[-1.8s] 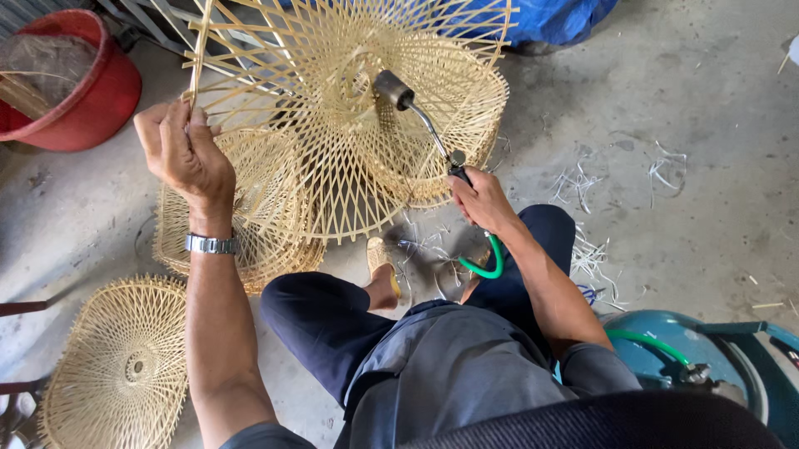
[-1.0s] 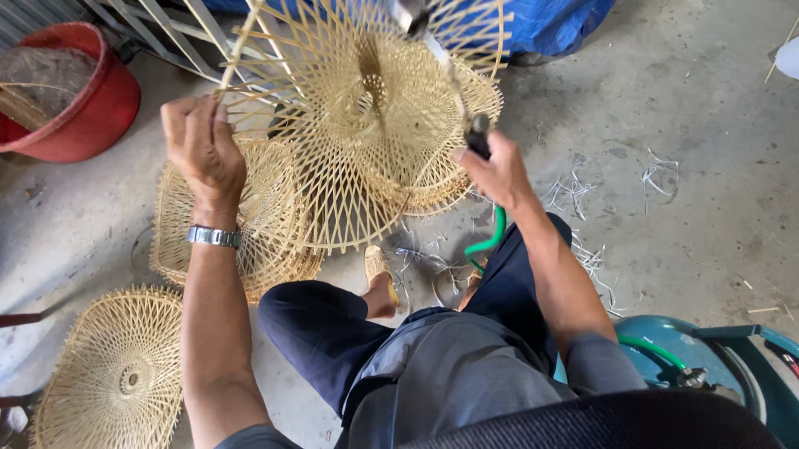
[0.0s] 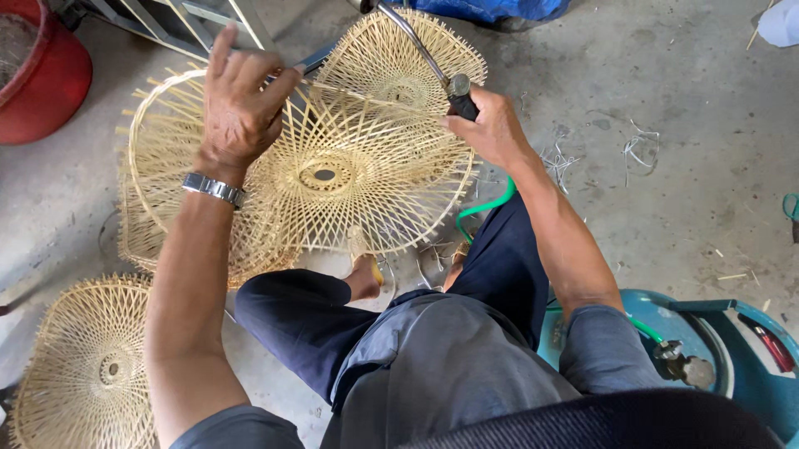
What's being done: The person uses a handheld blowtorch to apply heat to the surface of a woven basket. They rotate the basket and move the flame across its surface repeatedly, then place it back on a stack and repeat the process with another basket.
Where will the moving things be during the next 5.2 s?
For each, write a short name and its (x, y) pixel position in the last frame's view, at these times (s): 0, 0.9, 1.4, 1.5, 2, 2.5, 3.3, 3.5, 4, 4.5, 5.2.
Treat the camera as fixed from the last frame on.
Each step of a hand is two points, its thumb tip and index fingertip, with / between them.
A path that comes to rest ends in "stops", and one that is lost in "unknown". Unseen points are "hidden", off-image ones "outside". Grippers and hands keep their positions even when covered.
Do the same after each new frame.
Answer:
handheld blowtorch with green hose: (439, 72) (389, 81) (488, 88) (489, 104) (440, 139) (452, 103) (430, 91) (411, 86) (367, 97) (359, 118) (353, 133)
woven bamboo basket: (323, 172) (330, 125) (302, 134) (303, 137) (311, 111) (311, 94) (314, 89) (297, 90) (269, 98) (246, 95) (208, 76)
left hand: (279, 77)/(296, 80) (383, 115)/(343, 92) (256, 51)/(259, 45) (259, 46)/(246, 31) (238, 16)/(230, 19) outside (147, 34)/(134, 2) (122, 42)/(102, 6) (96, 57)/(77, 24) (63, 33)/outside outside
right hand: (445, 121)/(455, 113) (394, 135)/(405, 117) (472, 131)/(479, 117) (476, 141)/(480, 140) (451, 169)/(451, 185) (458, 142)/(460, 158) (437, 135)/(444, 142) (431, 136)/(433, 126) (393, 149)/(395, 136) (386, 160)/(393, 152) (381, 174)/(384, 168)

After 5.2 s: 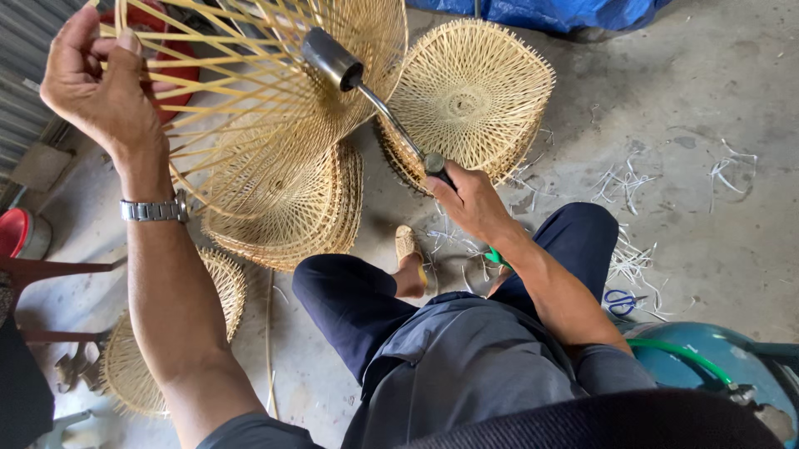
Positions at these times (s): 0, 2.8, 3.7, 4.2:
handheld blowtorch with green hose: (407, 140) (369, 192) (378, 188) (372, 199)
woven bamboo basket: (281, 81) hidden (163, 90) (145, 88)
right hand: (431, 182)/(435, 176) (389, 226)/(395, 232) (399, 211)/(408, 226) (399, 220)/(406, 234)

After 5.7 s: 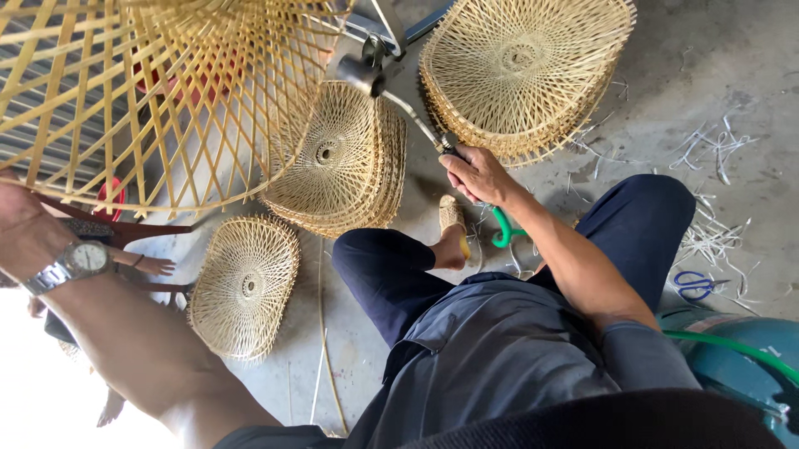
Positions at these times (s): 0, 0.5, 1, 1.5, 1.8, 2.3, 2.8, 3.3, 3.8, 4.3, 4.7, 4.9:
handheld blowtorch with green hose: (424, 127) (452, 100) (466, 126) (457, 140) (491, 122) (520, 105) (516, 78) (517, 49) (528, 34) (527, 59) (507, 90) (503, 98)
woven bamboo basket: (181, 62) (206, 50) (243, 39) (276, 58) (273, 62) (266, 61) (268, 63) (280, 82) (293, 86) (303, 88) stops
left hand: outside outside (9, 137)/(23, 134) (26, 131)/(36, 136) (24, 144)/(36, 145) (33, 156)/(50, 159) (33, 151)/(45, 147) (56, 166)/(61, 168) (72, 163)/(81, 162) (86, 157)/(91, 151) (89, 154)/(92, 151) (97, 152)/(97, 159)
right hand: (443, 159)/(455, 178) (468, 136)/(473, 155) (488, 169)/(492, 189) (480, 187)/(486, 204) (502, 168)/(501, 183) (528, 147)/(527, 164) (524, 106)/(529, 128) (524, 79)/(528, 101) (536, 75)/(542, 101) (542, 98)/(550, 125) (532, 134)/(538, 150) (528, 140)/(533, 152)

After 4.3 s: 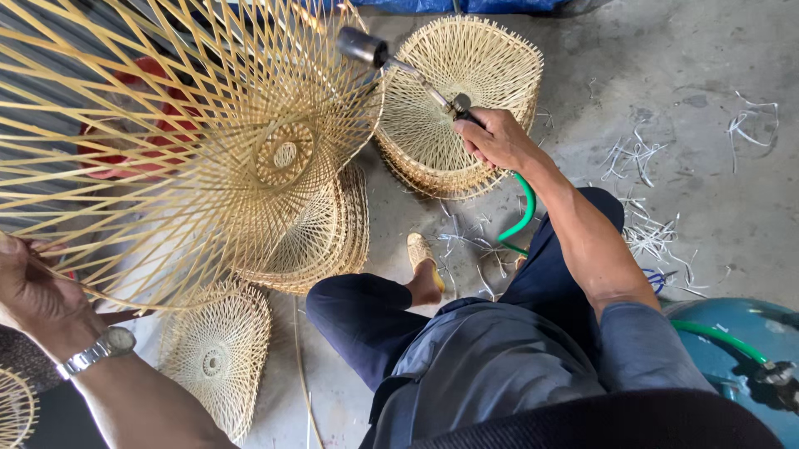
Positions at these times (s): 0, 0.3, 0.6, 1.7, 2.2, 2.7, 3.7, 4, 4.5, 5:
handheld blowtorch with green hose: (437, 94) (426, 121) (425, 128) (441, 57) (416, 106) (402, 97) (388, 83) (390, 104) (391, 127) (389, 109)
woven bamboo basket: (243, 147) (241, 145) (246, 145) (256, 138) (247, 130) (248, 129) (249, 125) (251, 124) (247, 125) (246, 115)
left hand: (20, 246)/(25, 238) (23, 242)/(27, 239) (32, 239)/(33, 246) (57, 221)/(36, 214) (50, 201)/(36, 196) (48, 190)/(27, 182) (52, 179)/(33, 166) (53, 178)/(32, 167) (54, 180)/(34, 170) (60, 174)/(38, 163)
right hand: (457, 123)/(470, 144) (456, 154)/(465, 167) (454, 160)/(461, 169) (465, 94)/(471, 112) (443, 146)/(449, 148) (435, 147)/(449, 138) (416, 133)/(428, 121) (423, 142)/(429, 136) (426, 159)/(432, 149) (420, 156)/(438, 155)

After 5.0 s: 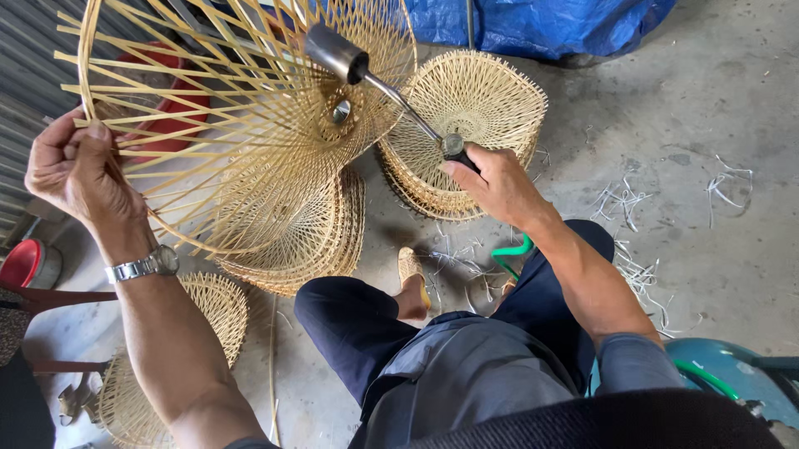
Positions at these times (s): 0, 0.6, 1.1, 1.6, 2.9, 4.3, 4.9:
handheld blowtorch with green hose: (426, 126) (394, 135) (406, 170) (419, 166) (456, 131) (479, 158) (487, 149)
woven bamboo basket: (287, 110) (292, 96) (292, 86) (274, 77) (263, 151) (318, 254) (260, 205)
left hand: (101, 131)/(83, 117) (123, 121)/(105, 108) (127, 103)/(111, 89) (66, 109)/(42, 92) (142, 169)/(131, 159) (317, 289)/(314, 292) (267, 275)/(237, 266)
right hand: (447, 172)/(462, 175) (425, 181)/(430, 175) (423, 211)/(428, 211) (445, 198)/(444, 201) (467, 167)/(471, 179) (486, 184)/(485, 190) (493, 179)/(493, 185)

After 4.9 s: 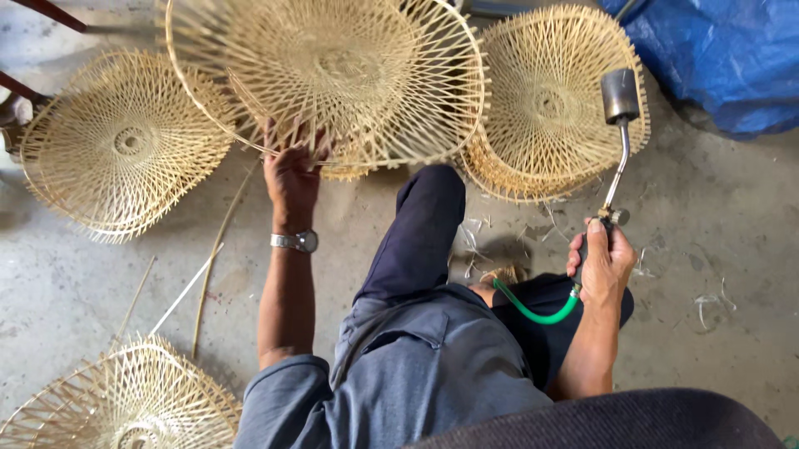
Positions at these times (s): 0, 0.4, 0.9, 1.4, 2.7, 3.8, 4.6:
handheld blowtorch with green hose: (613, 187) (610, 187) (601, 185) (606, 166) (598, 172) (580, 159) (580, 162)
woven bamboo basket: (335, 62) (331, 24) (328, 54) (328, 54) (315, 66) (322, 101) (325, 69)
left hand: (300, 149)/(269, 113) (254, 108)/(241, 64) (291, 154)/(299, 155) (383, 241)/(383, 250) (371, 130)/(364, 133) (315, 142)/(305, 144) (279, 89)/(261, 76)
right hand: (594, 221)/(585, 224) (592, 220)/(584, 223) (586, 220)/(580, 223) (589, 203)/(583, 206) (575, 206)/(577, 199) (562, 199)/(567, 190) (562, 201)/(566, 195)

